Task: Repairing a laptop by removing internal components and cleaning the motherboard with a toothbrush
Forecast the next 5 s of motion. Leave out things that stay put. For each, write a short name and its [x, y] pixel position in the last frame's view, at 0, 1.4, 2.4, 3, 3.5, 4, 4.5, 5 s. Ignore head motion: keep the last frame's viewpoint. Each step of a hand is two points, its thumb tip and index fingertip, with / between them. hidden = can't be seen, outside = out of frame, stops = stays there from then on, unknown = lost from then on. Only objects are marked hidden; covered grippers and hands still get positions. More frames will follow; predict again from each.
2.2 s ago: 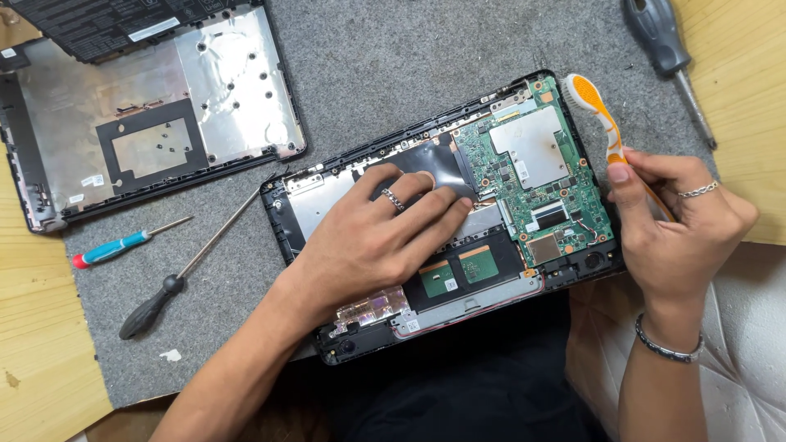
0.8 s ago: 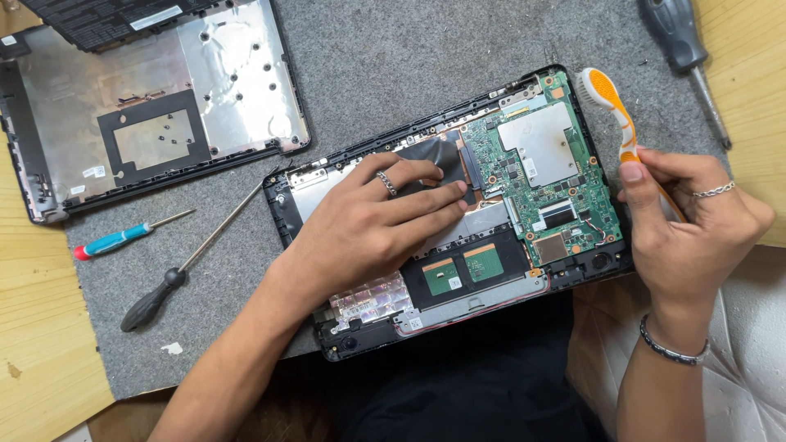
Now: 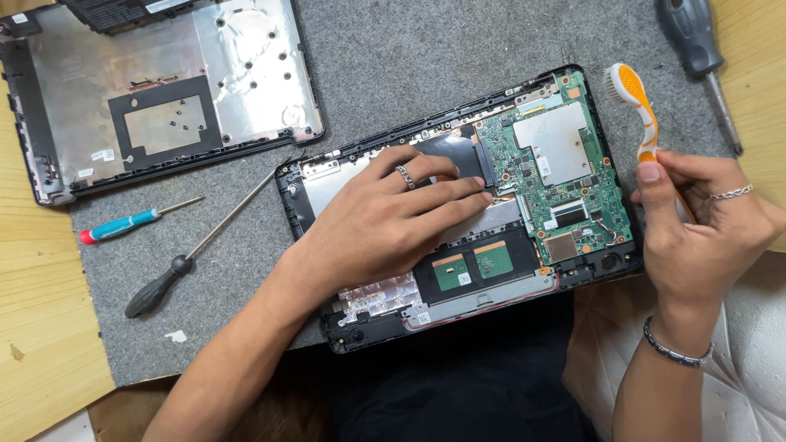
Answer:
orange and white toothbrush: [648, 145] [552, 216] [523, 238] [538, 236] [527, 242] [511, 220] [504, 208] [499, 217]
left hand: [459, 213]/[481, 200] [401, 217]/[430, 214] [412, 225]/[411, 222] [416, 225]/[414, 223] [414, 224]/[414, 223] [412, 226]/[413, 224] [387, 220]/[392, 227] [371, 209]/[379, 221]
right hand: [650, 156]/[662, 160] [568, 224]/[574, 222] [557, 250]/[546, 230] [551, 264]/[555, 245] [550, 260]/[547, 244] [539, 239]/[532, 222] [516, 239]/[514, 223] [531, 249]/[509, 230]

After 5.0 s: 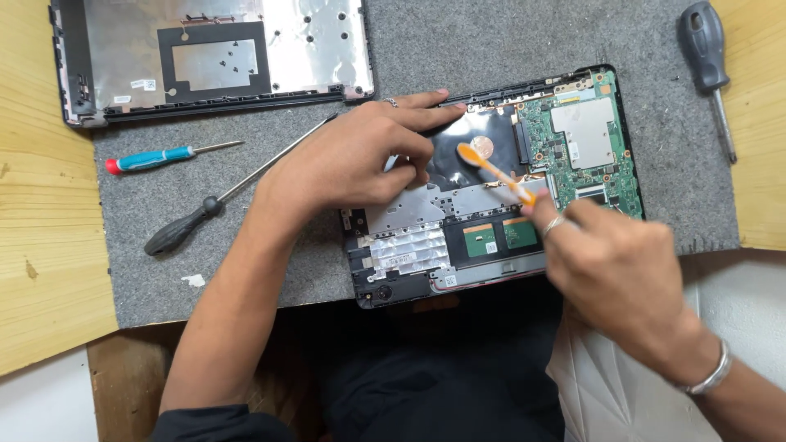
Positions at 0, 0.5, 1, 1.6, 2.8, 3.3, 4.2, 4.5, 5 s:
orange and white toothbrush: [523, 194] [538, 160] [507, 119] [518, 111] [532, 59] [535, 65] [536, 69] [535, 69] [529, 84]
left hand: [409, 170]/[415, 184] [415, 165]/[426, 170] [457, 177]/[449, 137] [434, 186]/[436, 158] [378, 299]/[365, 280] [450, 176]/[445, 171] [445, 177]/[464, 168] [437, 175]/[455, 164] [413, 141]/[421, 133]
right hand: [549, 226]/[532, 206] [543, 174]/[560, 172] [488, 153]/[509, 114] [494, 145]/[516, 114] [531, 76]/[538, 68] [532, 82]/[534, 76] [536, 85]/[537, 76] [536, 86]/[536, 71] [532, 97]/[541, 78]

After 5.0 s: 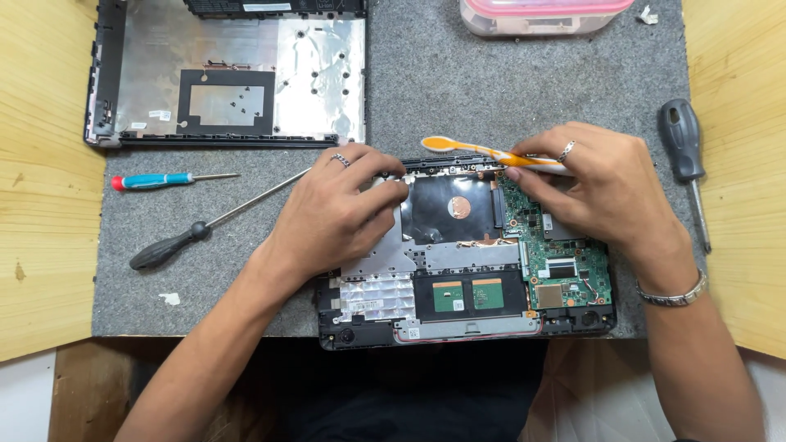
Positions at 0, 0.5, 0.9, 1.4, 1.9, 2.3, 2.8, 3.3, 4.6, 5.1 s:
orange and white toothbrush: [508, 158] [502, 173] [497, 182] [491, 195] [485, 212] [468, 217] [513, 162] [488, 222] [514, 188] [542, 166]
left hand: [391, 199]/[399, 192] [386, 187]/[400, 183] [387, 186]/[399, 186] [391, 188]/[391, 191] [386, 188]/[388, 190] [388, 189]/[392, 186] [391, 196]/[403, 183] [380, 185]/[394, 183] unknown
right hand: [511, 170]/[520, 155] [508, 182]/[510, 167] [510, 188]/[507, 177] [509, 194]/[504, 178] [505, 210]/[502, 205] [487, 212]/[497, 207] [519, 170]/[522, 161] [498, 214]/[466, 198] [519, 189]/[508, 175] [530, 170]/[523, 155]

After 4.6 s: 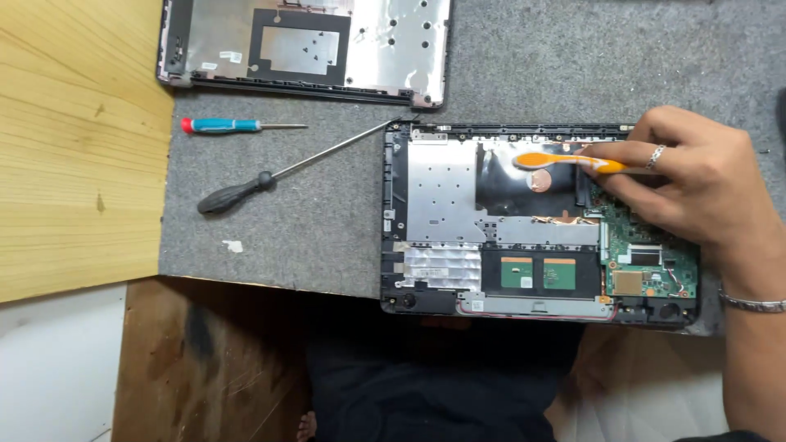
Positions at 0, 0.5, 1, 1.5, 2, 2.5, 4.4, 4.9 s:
orange and white toothbrush: [599, 163] [636, 142] [617, 159] [582, 178] [607, 142] [616, 126] [568, 179] [563, 199]
right hand: [605, 165]/[596, 149] [620, 145]/[614, 129] [596, 161]/[604, 130] [590, 183]/[605, 167] [609, 156]/[634, 138] [618, 135]/[639, 124] unknown

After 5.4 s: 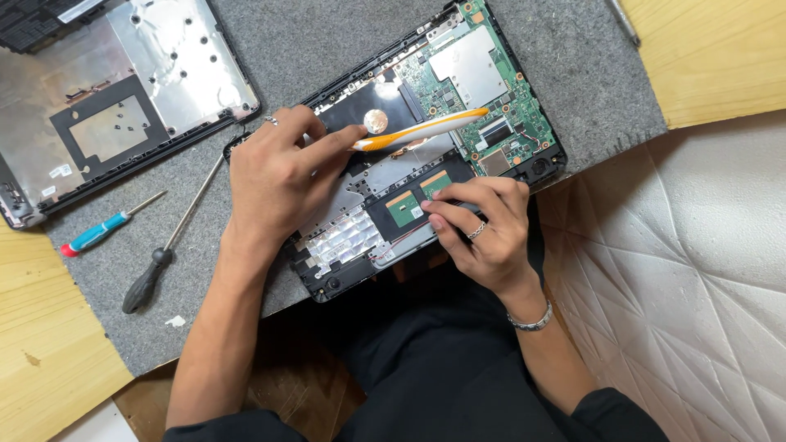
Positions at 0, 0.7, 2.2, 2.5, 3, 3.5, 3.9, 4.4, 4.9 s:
orange and white toothbrush: [398, 136] [384, 149] [373, 119] [376, 128] [376, 126] [368, 128] [391, 108] [410, 100] [405, 149]
left hand: [345, 139]/[358, 124] [338, 143]/[358, 131] [338, 130]/[334, 126] [337, 134]/[336, 129] [331, 132]/[326, 129] [331, 136]/[323, 126] [288, 115]/[288, 108] [314, 135]/[304, 115] [318, 147]/[296, 135]
right hand: [435, 210]/[427, 204] [413, 150]/[411, 111] outside [571, 380]/[568, 400] [491, 153]/[489, 150] [413, 114]/[405, 95] [449, 103]/[420, 88] [446, 106]/[445, 96] [447, 166]/[434, 150]

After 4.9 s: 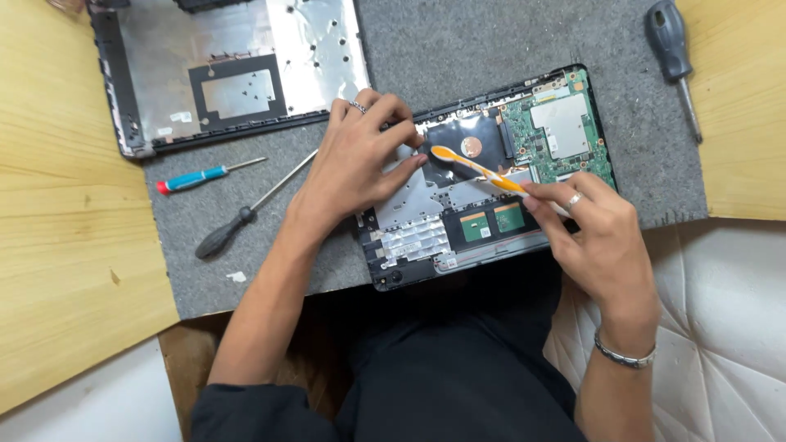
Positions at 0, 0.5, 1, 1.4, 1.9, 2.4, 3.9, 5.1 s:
orange and white toothbrush: [504, 183] [526, 173] [486, 212] [515, 209] [495, 226] [545, 223] [482, 247] [498, 228]
right hand: [536, 206]/[531, 190] [547, 201]/[546, 188] [507, 226]/[512, 235] [516, 231]/[523, 246] [510, 248]/[516, 259] [560, 242]/[570, 241] [503, 264]/[509, 267] [515, 239]/[521, 256]

